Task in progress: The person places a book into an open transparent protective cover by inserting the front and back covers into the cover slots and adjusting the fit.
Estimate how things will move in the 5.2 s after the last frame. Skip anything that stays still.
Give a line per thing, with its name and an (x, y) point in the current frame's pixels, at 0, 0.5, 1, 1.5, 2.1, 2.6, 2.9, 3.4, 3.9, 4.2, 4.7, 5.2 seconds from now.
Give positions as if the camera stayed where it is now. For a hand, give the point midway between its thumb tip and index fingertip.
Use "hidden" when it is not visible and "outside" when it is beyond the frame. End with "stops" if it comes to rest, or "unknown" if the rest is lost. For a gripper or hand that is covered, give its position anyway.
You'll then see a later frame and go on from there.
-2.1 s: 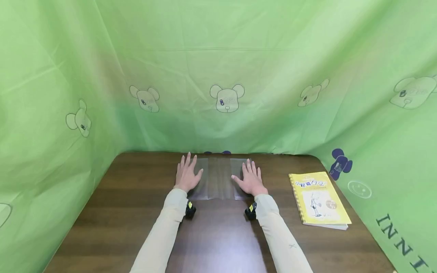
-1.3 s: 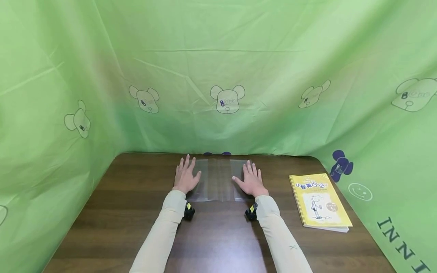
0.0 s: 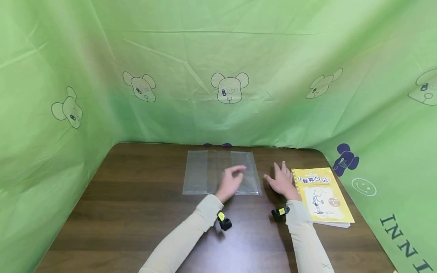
yellow paperback book: (322, 196) (322, 196) (319, 196) (319, 196) (319, 196) (318, 197) (318, 199) (311, 193) (293, 185) (279, 178) (257, 172) (245, 169)
left hand: (249, 172) (285, 203) (302, 202) (306, 202) (310, 203) (313, 208) (313, 209) (301, 201) (281, 193) (268, 185) (247, 181) (233, 177)
right hand: (276, 170) (314, 174) (326, 184) (331, 182) (333, 184) (334, 188) (335, 188) (331, 180) (314, 168) (301, 162) (277, 158) (262, 156)

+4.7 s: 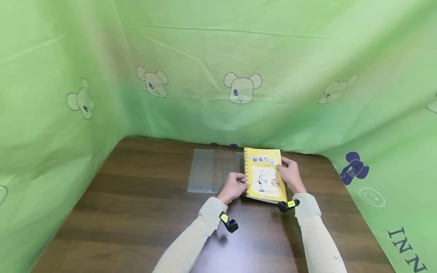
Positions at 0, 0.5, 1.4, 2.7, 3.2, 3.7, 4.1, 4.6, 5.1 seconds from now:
yellow paperback book: (264, 174) (252, 170) (247, 172) stops
left hand: (254, 183) (240, 178) (235, 179) (234, 185) (234, 183) (227, 169) (216, 164) (214, 168) (214, 169)
right hand: (285, 161) (270, 158) (263, 162) (263, 165) (263, 164) (265, 162) (264, 158) (262, 152) (250, 153)

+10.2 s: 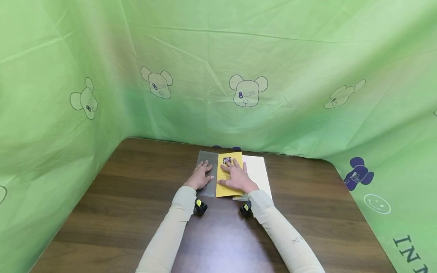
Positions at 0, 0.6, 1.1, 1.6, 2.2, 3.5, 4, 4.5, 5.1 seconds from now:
yellow paperback book: (244, 175) hidden hidden (240, 173) (238, 173) (235, 173) (234, 173) stops

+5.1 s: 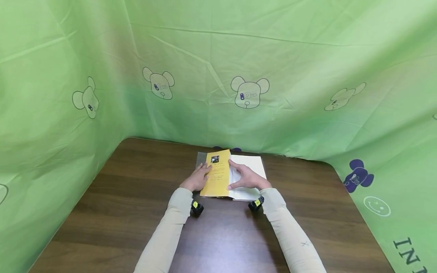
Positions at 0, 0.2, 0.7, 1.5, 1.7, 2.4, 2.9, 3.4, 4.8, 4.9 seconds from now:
right hand: (232, 174) (232, 175) (230, 176) (227, 178) (226, 178) (224, 177) (241, 174) (260, 176) (262, 166) (257, 164)

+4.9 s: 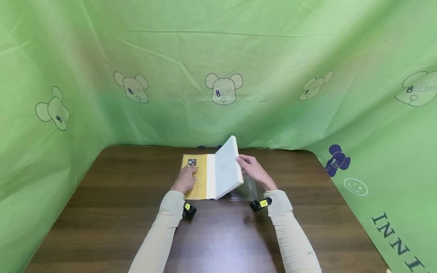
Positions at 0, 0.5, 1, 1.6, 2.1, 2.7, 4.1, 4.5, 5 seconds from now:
yellow paperback book: (216, 172) (208, 171) (204, 170) (204, 169) (203, 169) (200, 172) stops
left hand: (200, 173) (200, 168) (192, 150) (195, 150) (197, 150) (191, 160) (213, 166) (223, 163) (224, 165)
right hand: (239, 159) (223, 157) (221, 158) (220, 156) (220, 156) (220, 157) (224, 167) (224, 166) (233, 172)

